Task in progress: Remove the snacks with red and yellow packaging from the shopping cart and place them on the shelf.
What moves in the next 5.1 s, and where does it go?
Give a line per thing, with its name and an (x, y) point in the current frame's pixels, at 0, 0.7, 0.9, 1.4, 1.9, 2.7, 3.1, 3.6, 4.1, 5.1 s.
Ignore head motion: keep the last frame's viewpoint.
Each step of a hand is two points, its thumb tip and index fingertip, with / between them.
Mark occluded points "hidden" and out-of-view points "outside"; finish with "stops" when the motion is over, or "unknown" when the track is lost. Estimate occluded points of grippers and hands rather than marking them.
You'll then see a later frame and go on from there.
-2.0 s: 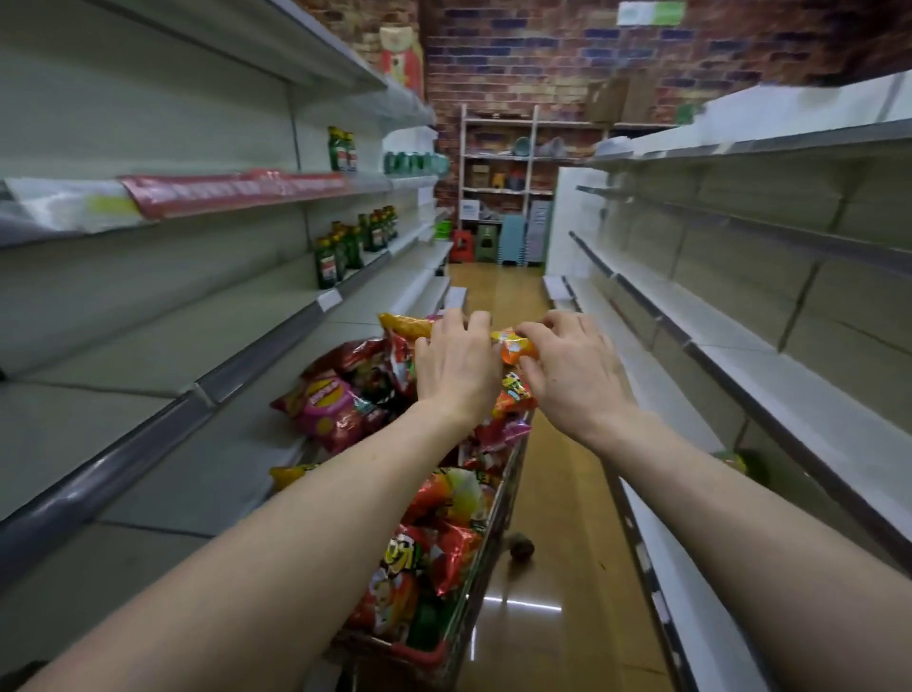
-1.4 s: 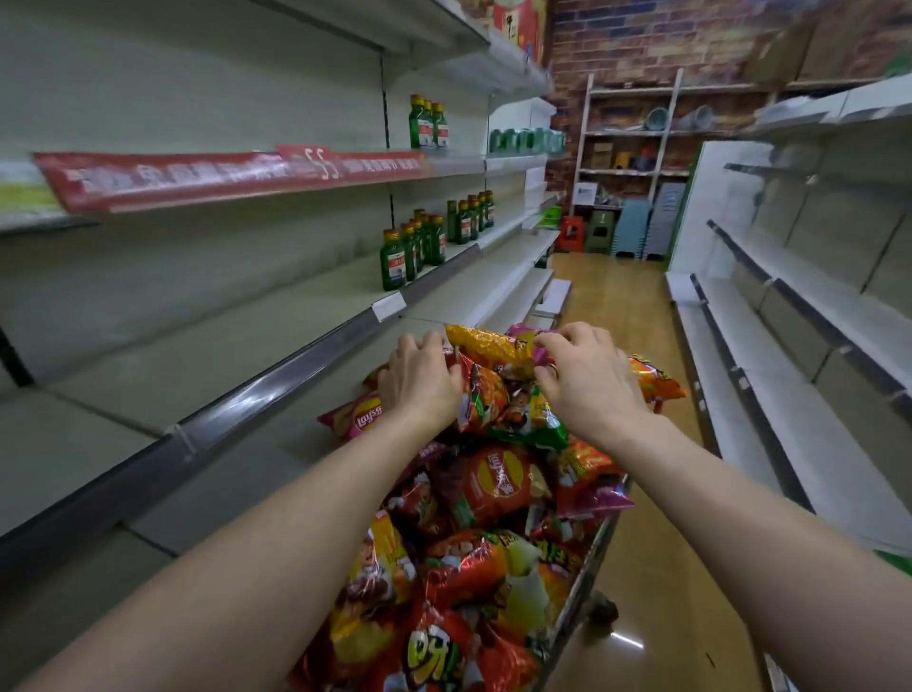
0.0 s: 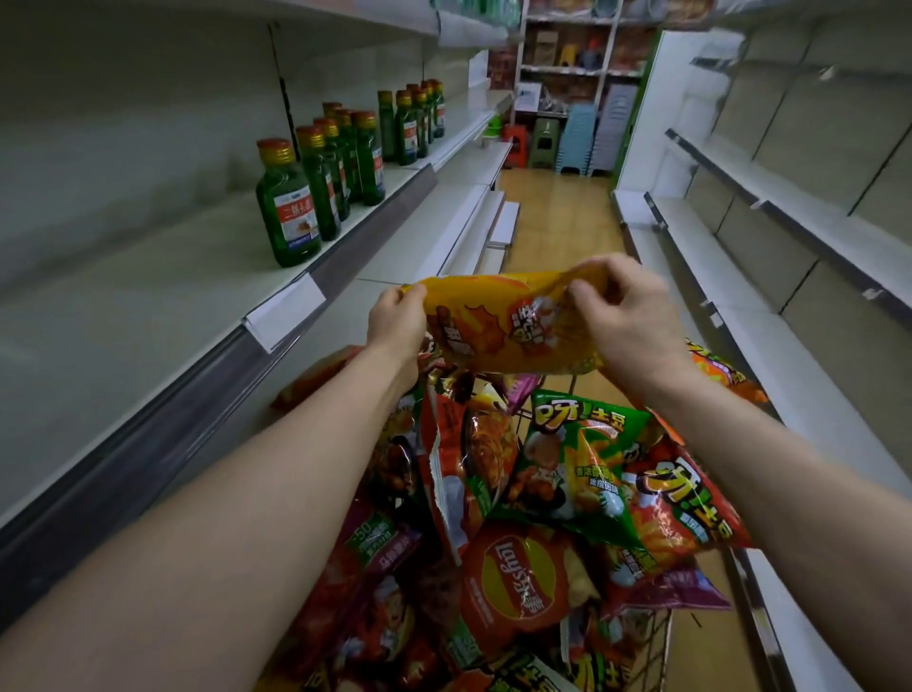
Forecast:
yellow snack bag: (506, 324) (476, 304) (450, 315) (430, 300) (423, 318) (702, 317) hidden hidden hidden hidden
red Lay's chip bag: (319, 377) (319, 377) (319, 377) (368, 378) (373, 368) (529, 381) hidden hidden hidden hidden
left hand: (419, 280)/(428, 296) (438, 268)/(436, 302) (420, 283)/(438, 316) (388, 363)/(367, 362) (357, 377)/(357, 346) (477, 391)/(452, 334) outside unknown
right hand: (573, 278)/(565, 272) (556, 235)/(590, 215) (458, 372)/(446, 261) (454, 329)/(465, 273) (452, 340)/(457, 286) (719, 372)/(756, 343) unknown

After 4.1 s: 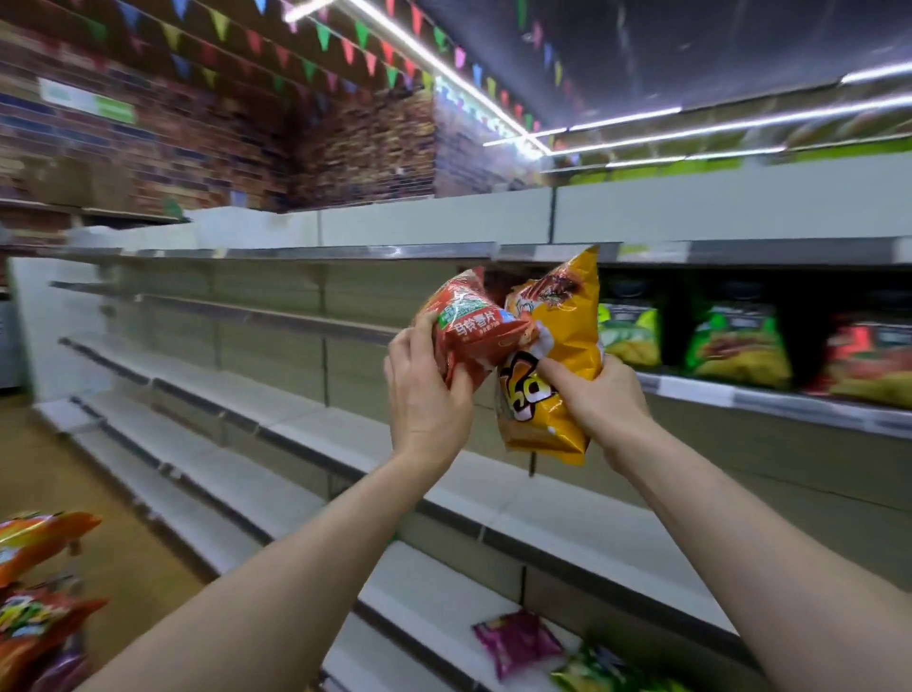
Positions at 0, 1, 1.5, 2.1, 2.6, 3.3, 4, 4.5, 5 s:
yellow snack bag: (550, 357) outside outside outside outside outside outside stops
red Lay's chip bag: (473, 328) outside outside outside outside outside outside outside outside
left hand: (458, 362)/(432, 307) outside outside outside outside outside outside outside outside
right hand: (534, 349)/(562, 355) outside outside outside outside outside outside outside outside

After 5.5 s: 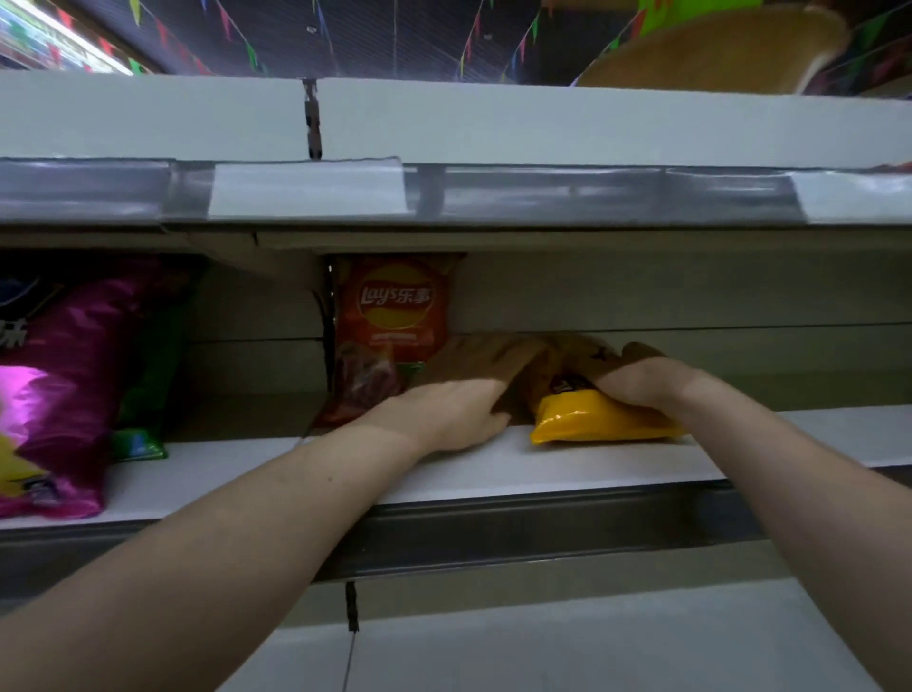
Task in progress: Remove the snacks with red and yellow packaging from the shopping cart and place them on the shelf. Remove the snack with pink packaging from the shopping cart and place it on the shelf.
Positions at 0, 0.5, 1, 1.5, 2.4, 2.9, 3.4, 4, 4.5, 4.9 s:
yellow snack bag: (591, 395) (580, 362) (494, 393) (408, 373) (389, 362) (380, 357) (360, 365) hidden hidden hidden
left hand: (506, 414)/(506, 388) (532, 337)/(548, 350) (451, 345)/(475, 358) (327, 279)/(406, 329) unknown
right hand: (568, 356)/(609, 350) (580, 328)/(601, 378) (490, 302)/(501, 350) (431, 300)/(444, 358) unknown

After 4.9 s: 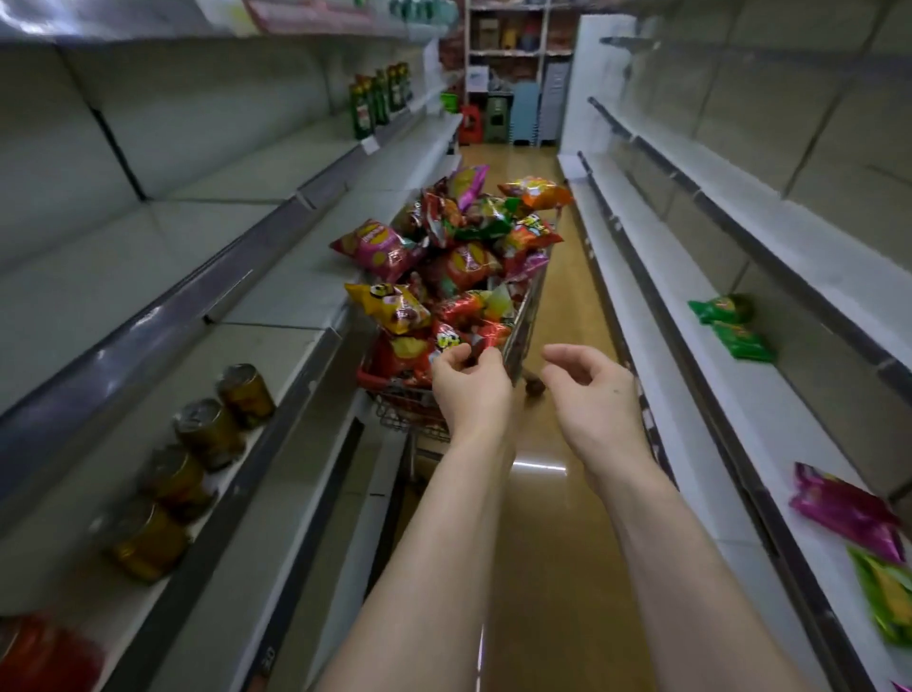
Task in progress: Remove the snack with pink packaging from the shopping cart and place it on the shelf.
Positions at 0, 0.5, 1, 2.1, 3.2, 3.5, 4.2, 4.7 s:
pink Lay's chip bag: (378, 248) (378, 248) (378, 248) (379, 240) (461, 198) (481, 203) (475, 173) (523, 114)
orange snack bag: (440, 218) (440, 218) (440, 218) (440, 218) (442, 208) (443, 205) (424, 179) (474, 108)
left hand: (489, 350)/(472, 343) (466, 268)/(453, 269) (415, 240)/(406, 244) (385, 234)/(375, 249) (431, 179)/(443, 196) (447, 187)/(420, 208) (411, 181)/(411, 187) (486, 140)/(487, 149)
right hand: (550, 362)/(541, 344) (511, 259)/(506, 250) (446, 231)/(440, 226) (389, 239)/(397, 254) (464, 187)/(467, 194) (485, 195)/(486, 206) (491, 162)/(479, 178) (536, 101)/(522, 124)

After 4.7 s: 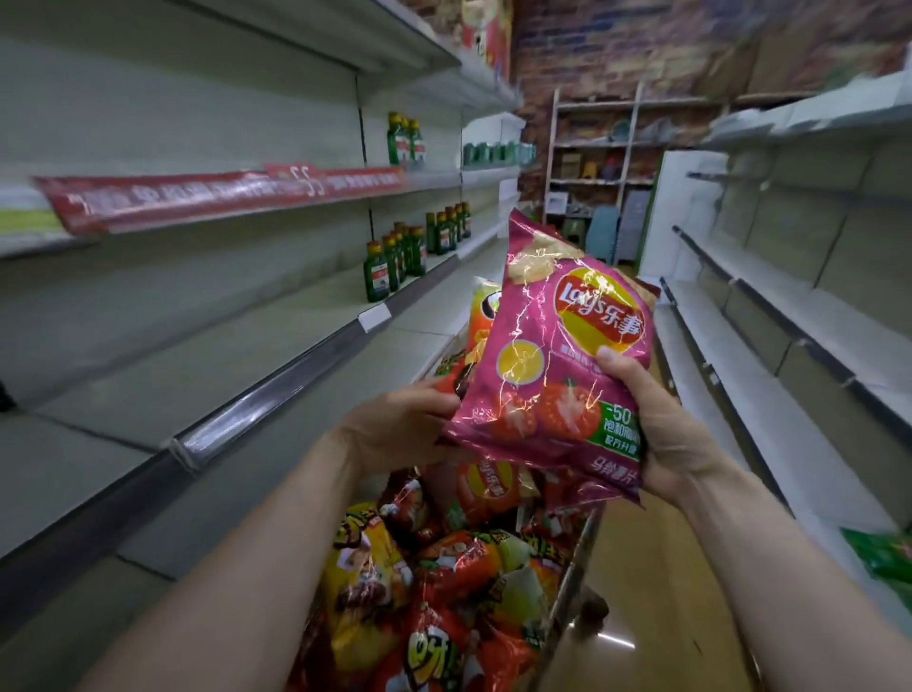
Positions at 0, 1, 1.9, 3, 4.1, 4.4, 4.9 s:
orange snack bag: (475, 335) outside hidden hidden hidden hidden hidden
left hand: (478, 413)/(497, 393) outside unknown

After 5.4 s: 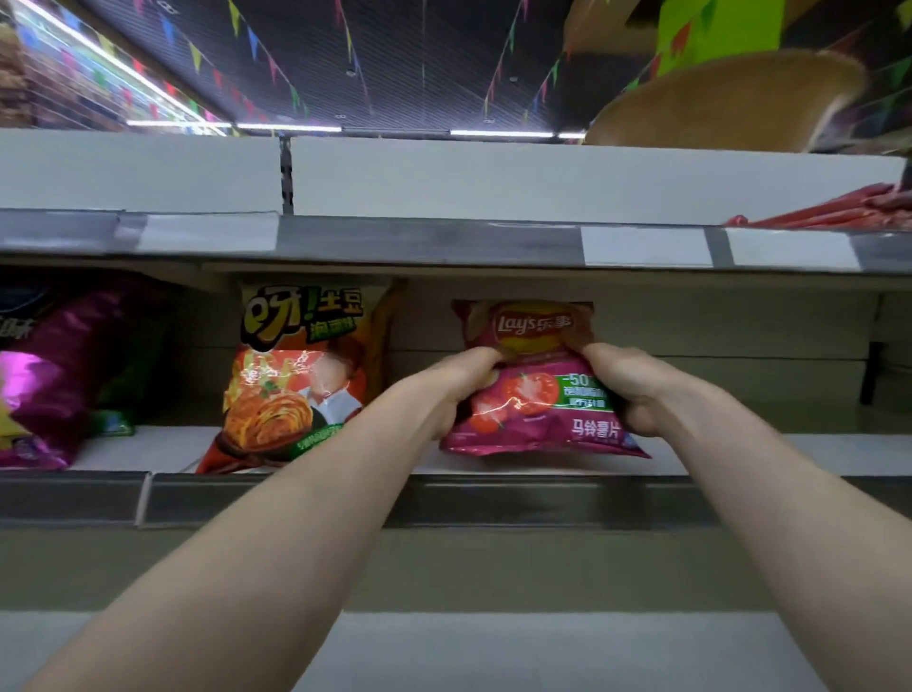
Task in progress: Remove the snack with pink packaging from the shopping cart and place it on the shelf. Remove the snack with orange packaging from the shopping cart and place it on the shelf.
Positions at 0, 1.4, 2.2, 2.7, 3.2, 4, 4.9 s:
pink Lay's chip bag: (537, 381) (474, 352) (478, 350) (473, 345) (491, 353) hidden hidden
left hand: (526, 357)/(516, 383) (425, 299)/(401, 300) (453, 322)/(446, 301) (460, 356)/(446, 309) (386, 341)/(369, 318) unknown
right hand: (550, 336)/(555, 367) (485, 320)/(508, 305) (468, 348)/(453, 318) (456, 365)/(452, 317) (389, 362)/(376, 350) unknown

